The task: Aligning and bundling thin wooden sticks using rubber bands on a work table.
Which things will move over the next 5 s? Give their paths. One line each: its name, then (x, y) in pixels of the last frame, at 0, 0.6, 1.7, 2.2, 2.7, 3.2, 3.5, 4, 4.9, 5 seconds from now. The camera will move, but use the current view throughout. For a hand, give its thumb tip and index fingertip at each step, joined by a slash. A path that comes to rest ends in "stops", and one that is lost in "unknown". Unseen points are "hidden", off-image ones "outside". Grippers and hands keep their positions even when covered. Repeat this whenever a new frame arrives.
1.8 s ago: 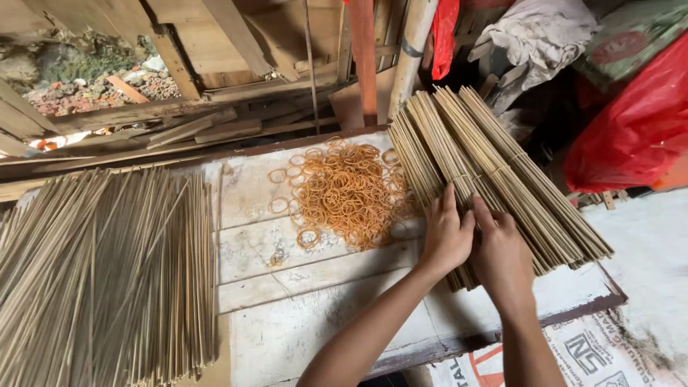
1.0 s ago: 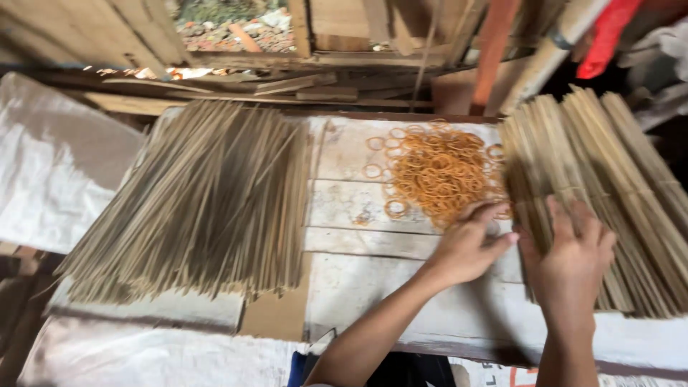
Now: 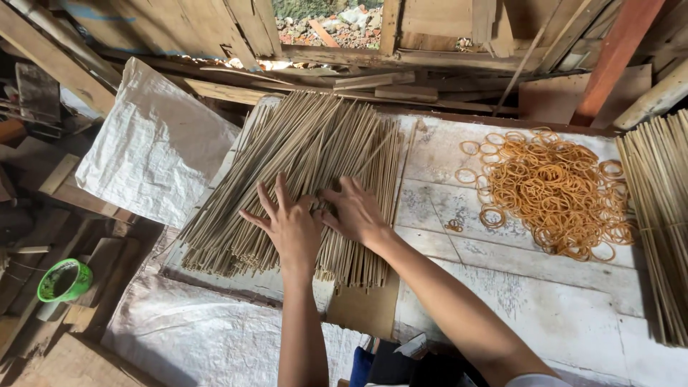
batch of loose sticks: (371, 199) (367, 200) (394, 193) stops
pair of thin sticks: hidden hidden hidden hidden (396, 205) (516, 204) (573, 230) (582, 238) stops
pair of thin sticks: hidden hidden hidden hidden hidden hidden hidden hidden (421, 205) (450, 201)
left hand: (313, 214)/(316, 207) (309, 222)/(313, 203) (374, 226)/(371, 227) (392, 241)/(385, 232) (372, 231)/(373, 226) (511, 272)/(514, 261) (564, 287)/(564, 277) (518, 268)/(512, 261) (402, 257)/(403, 254) (432, 259)/(433, 254)
right hand: (327, 215)/(325, 197) (333, 216)/(329, 209) (377, 219)/(369, 207) (410, 204)/(422, 189) (414, 217)/(411, 207) (504, 258)/(508, 241) (550, 265)/(563, 255) (540, 260)/(546, 250) (418, 231)/(418, 227) (429, 237)/(427, 231)

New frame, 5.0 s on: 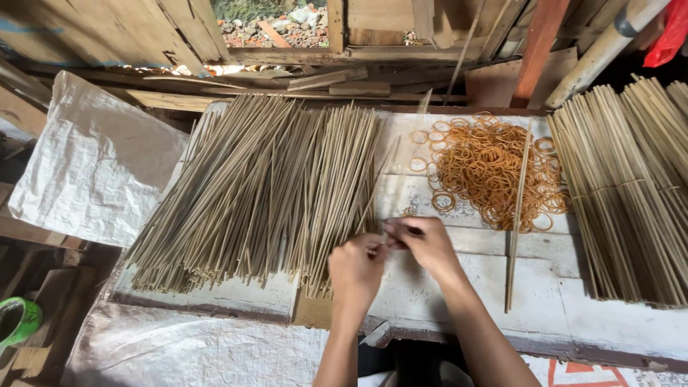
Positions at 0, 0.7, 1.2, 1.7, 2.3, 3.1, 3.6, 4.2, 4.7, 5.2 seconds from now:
pair of thin sticks: (396, 193) (506, 213) (506, 214) (506, 214) (506, 214) hidden hidden hidden hidden hidden
pair of thin sticks: hidden hidden hidden (355, 203) (372, 192) (506, 223) (510, 224) hidden hidden hidden
pair of thin sticks: hidden hidden hidden hidden hidden hidden hidden (353, 204) (359, 184) (496, 204)
left hand: (386, 251)/(386, 246) (488, 256)/(483, 245) (350, 246)/(344, 245) (348, 248)/(348, 248) (360, 234)/(361, 230) (501, 263)/(497, 255) (343, 254)/(343, 254) (343, 259)/(344, 261) (345, 244)/(348, 239) (488, 266)/(489, 257)
right hand: (383, 230)/(381, 224) (499, 239)/(504, 230) (368, 219)/(371, 229) (358, 223)/(364, 222) (374, 209)/(375, 206) (506, 241)/(510, 234) (376, 239)/(370, 234) (356, 235)/(355, 232) (360, 223)/(354, 220) (491, 249)/(496, 238)

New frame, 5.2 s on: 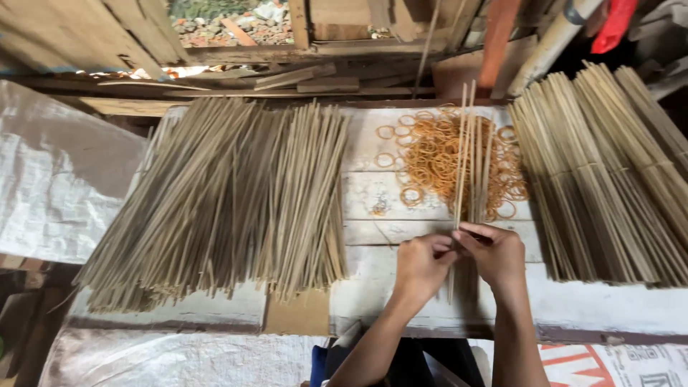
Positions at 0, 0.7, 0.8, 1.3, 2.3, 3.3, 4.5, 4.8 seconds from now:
pair of thin sticks: hidden hidden hidden (318, 200) (476, 206) hidden hidden hidden
pair of thin sticks: hidden hidden hidden hidden hidden (326, 203) (434, 185) (469, 208)
left hand: (456, 253)/(456, 244) (351, 242)/(350, 240) (309, 249)/(309, 247) (307, 254)/(311, 253) (471, 251)/(467, 238) (326, 255)/(323, 249) (429, 249)/(437, 229) (461, 258)/(464, 243)
right hand: (459, 236)/(463, 225) (395, 229)/(395, 223) (348, 235)/(344, 229) (322, 239)/(322, 234) (468, 247)/(475, 235) (331, 234)/(331, 227) (436, 236)/(437, 215) (470, 243)/(473, 231)

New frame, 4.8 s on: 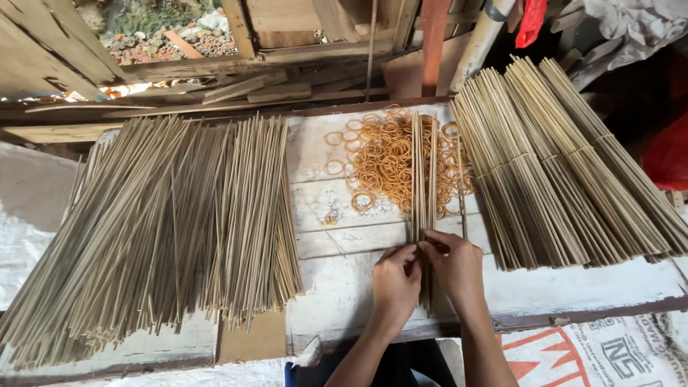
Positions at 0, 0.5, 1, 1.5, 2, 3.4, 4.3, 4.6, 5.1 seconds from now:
single thin stick: (463, 210) (457, 212) (437, 207) hidden hidden hidden hidden hidden hidden
pair of thin sticks: hidden hidden hidden (254, 217) (263, 198) hidden hidden hidden hidden
pair of thin sticks: hidden hidden hidden hidden hidden hidden (252, 203) (310, 195) (428, 206)
left hand: (415, 261)/(417, 245) (419, 260)/(414, 239) (403, 263)/(404, 248) (251, 271)/(247, 266) (263, 262)/(262, 253) (248, 266)/(246, 261) (247, 265)/(249, 251) (319, 252)/(316, 237) (430, 257)/(427, 241)
right hand: (423, 243)/(426, 231) (459, 247)/(462, 227) (447, 233)/(444, 220) (260, 252)/(264, 244) (272, 246)/(283, 226) (290, 255)/(287, 249) (271, 241)/(275, 240) (325, 241)/(325, 234) (434, 234)/(436, 224)

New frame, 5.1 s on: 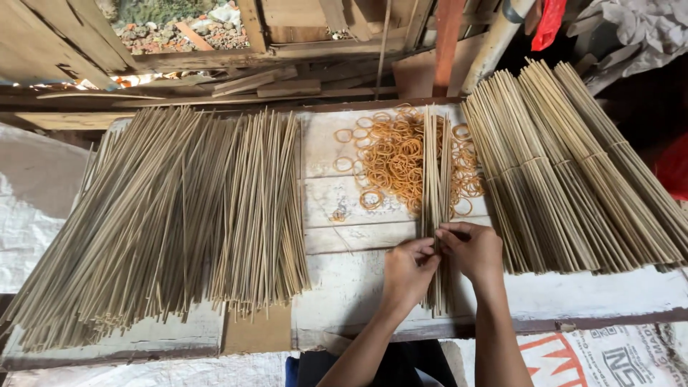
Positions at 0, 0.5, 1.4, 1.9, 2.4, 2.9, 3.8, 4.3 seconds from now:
pair of thin sticks: hidden hidden (268, 207) (320, 192) (432, 208) hidden hidden hidden
left hand: (437, 258)/(434, 242) (339, 245)/(337, 234) (269, 258)/(265, 250) (329, 244)/(327, 233) (429, 255)/(431, 243) (369, 247)/(369, 237) (263, 266)/(264, 258) (259, 265)/(262, 256)
right hand: (441, 234)/(444, 225) (387, 234)/(391, 222) (269, 236)/(281, 236) (334, 241)/(335, 229) (436, 253)/(439, 243) (388, 245)/(389, 237) (264, 243)/(273, 241) (268, 238)/(278, 241)

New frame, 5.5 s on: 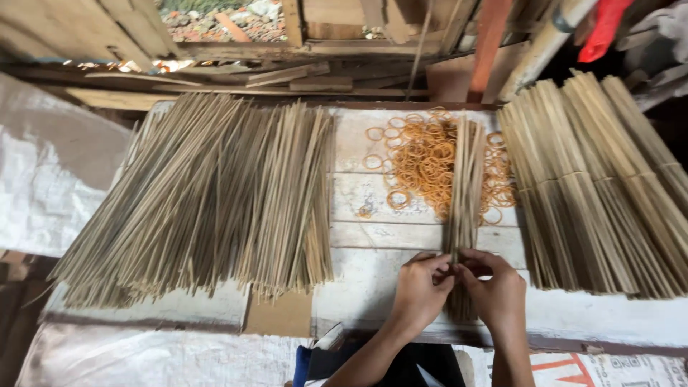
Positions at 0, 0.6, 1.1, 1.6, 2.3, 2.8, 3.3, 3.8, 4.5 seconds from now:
pair of thin sticks: hidden (303, 201) (316, 196) (448, 216) (437, 209) (437, 209) (437, 209) hidden hidden
pair of thin sticks: hidden hidden hidden hidden hidden (290, 205) (298, 200) (357, 174) (441, 212)
left hand: (452, 274)/(458, 262) (305, 258)/(302, 254) (324, 262)/(320, 248) (431, 279)/(441, 260) (302, 254)/(297, 246) (277, 255)/(278, 249) (286, 253)/(283, 240) (354, 252)/(354, 238) (415, 273)/(415, 258)
right hand: (458, 268)/(463, 254) (303, 241)/(303, 239) (330, 251)/(327, 230) (443, 265)/(447, 248) (345, 252)/(345, 249) (278, 251)/(288, 235) (302, 249)/(308, 225) (357, 246)/(361, 221) (423, 264)/(426, 258)

